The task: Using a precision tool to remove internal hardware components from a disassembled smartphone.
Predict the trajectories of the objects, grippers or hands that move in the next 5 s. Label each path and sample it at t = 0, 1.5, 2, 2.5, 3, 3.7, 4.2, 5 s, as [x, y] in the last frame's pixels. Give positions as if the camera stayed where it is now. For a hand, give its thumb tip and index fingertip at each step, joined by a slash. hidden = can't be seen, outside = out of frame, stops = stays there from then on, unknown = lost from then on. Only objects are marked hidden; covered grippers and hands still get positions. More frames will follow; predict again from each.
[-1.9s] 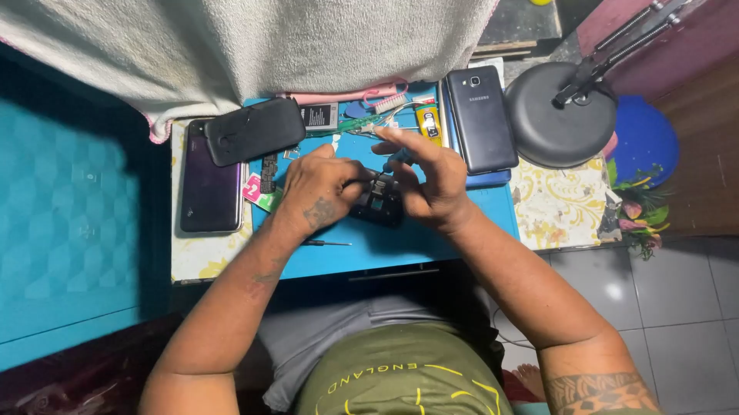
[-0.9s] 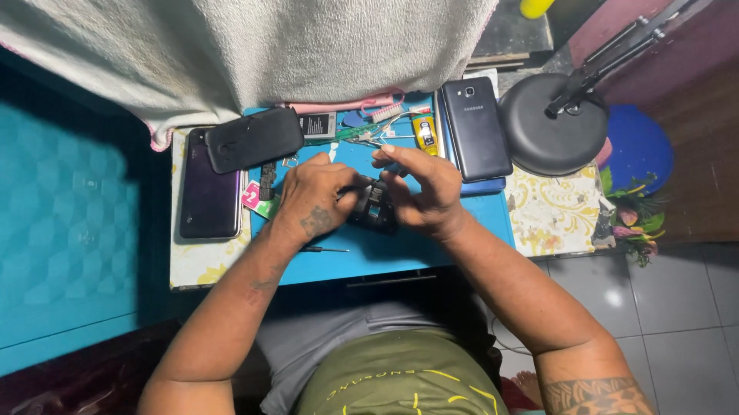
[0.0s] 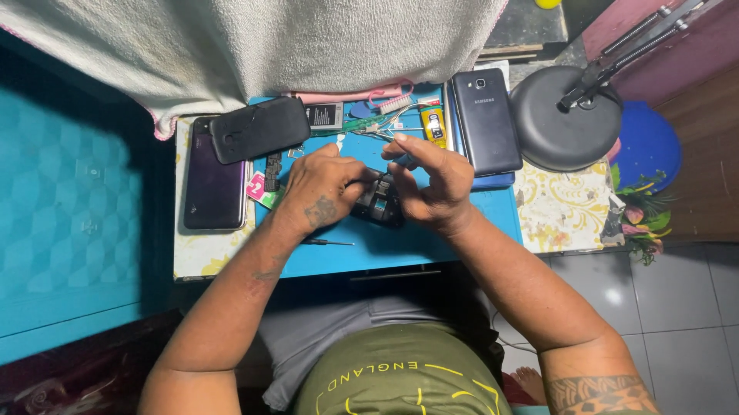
right hand: [395, 165]/[399, 139] [404, 166]/[410, 136] [407, 164]/[415, 132] [401, 164]/[410, 132] [401, 162]/[402, 131] [402, 167]/[394, 147] [398, 164]/[391, 137] [400, 162]/[390, 142]

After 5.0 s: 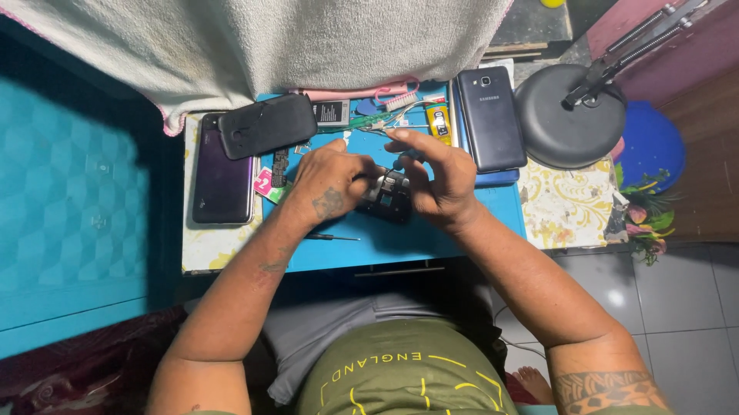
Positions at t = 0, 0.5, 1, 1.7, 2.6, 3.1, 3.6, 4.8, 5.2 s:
blue precision screwdriver: [405, 157] [399, 155] [404, 149] [407, 158] [405, 155] [412, 155] [422, 150] [435, 141] [437, 137]
right hand: [406, 157]/[397, 136] [398, 153]/[388, 135] [404, 152]/[401, 118] [403, 157]/[400, 140] [405, 162]/[402, 129] [412, 159]/[415, 126] [420, 152]/[434, 118] [436, 129]/[467, 88] [438, 127]/[469, 86]

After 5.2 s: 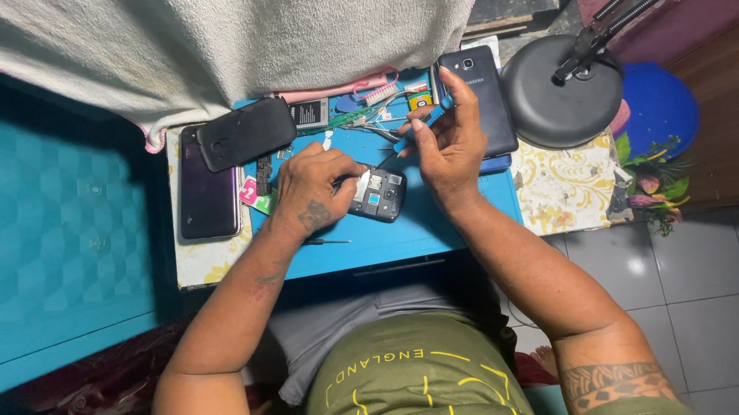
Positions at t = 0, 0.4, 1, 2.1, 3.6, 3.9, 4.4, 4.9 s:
left hand: [350, 177]/[359, 173] [346, 169]/[359, 161] [360, 165]/[360, 167] [359, 176]/[363, 172] [359, 171]/[368, 171] [354, 170]/[357, 169] [350, 175]/[362, 169] [349, 177]/[361, 168]

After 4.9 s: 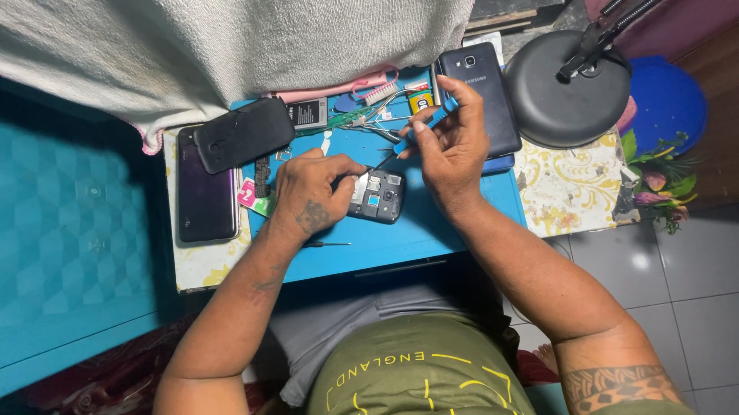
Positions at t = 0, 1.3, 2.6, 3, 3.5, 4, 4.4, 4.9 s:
blue precision screwdriver: [417, 131] [416, 136] [378, 169] [374, 171] [371, 168] [383, 158] [385, 155] [377, 163]
right hand: [419, 121]/[441, 81] [416, 126]/[439, 86] [378, 171]/[364, 150] [377, 173]/[359, 151] [377, 168]/[352, 152] [383, 159]/[368, 128] [390, 161]/[375, 123] [386, 162]/[367, 136]

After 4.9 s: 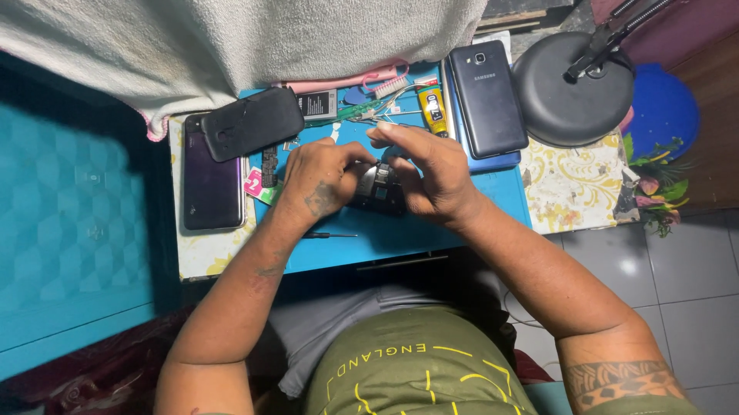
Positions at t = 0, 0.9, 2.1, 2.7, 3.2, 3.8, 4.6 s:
blue precision screwdriver: [391, 153] [366, 139] [372, 150] [379, 146] [382, 150] [409, 147] [423, 140]
right hand: [399, 154]/[383, 125] [366, 146]/[345, 93] [372, 155]/[351, 111] [380, 149]/[362, 103] [382, 152]/[366, 110] [403, 148]/[408, 109] [421, 132]/[465, 82]

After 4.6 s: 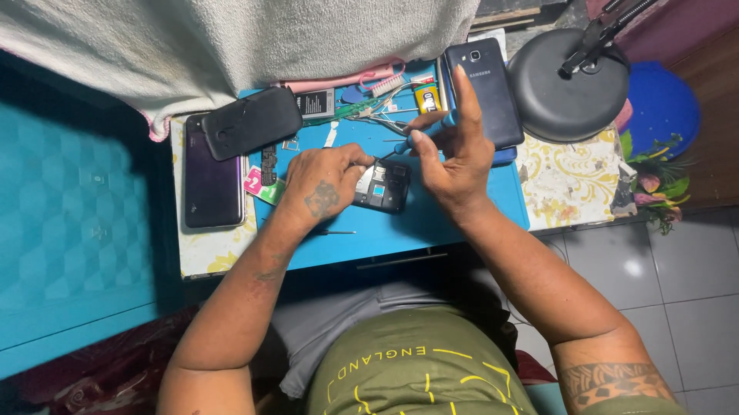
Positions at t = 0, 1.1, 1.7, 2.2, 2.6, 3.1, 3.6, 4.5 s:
blue precision screwdriver: [420, 136] [379, 151] [382, 154] [386, 142] [384, 146] [402, 144] [420, 136] [419, 133]
right hand: [418, 128]/[460, 78] [383, 154]/[365, 121] [383, 157]/[368, 142] [387, 140]/[375, 112] [384, 143]/[367, 123] [401, 140]/[400, 113] [426, 122]/[439, 92] [429, 122]/[446, 86]

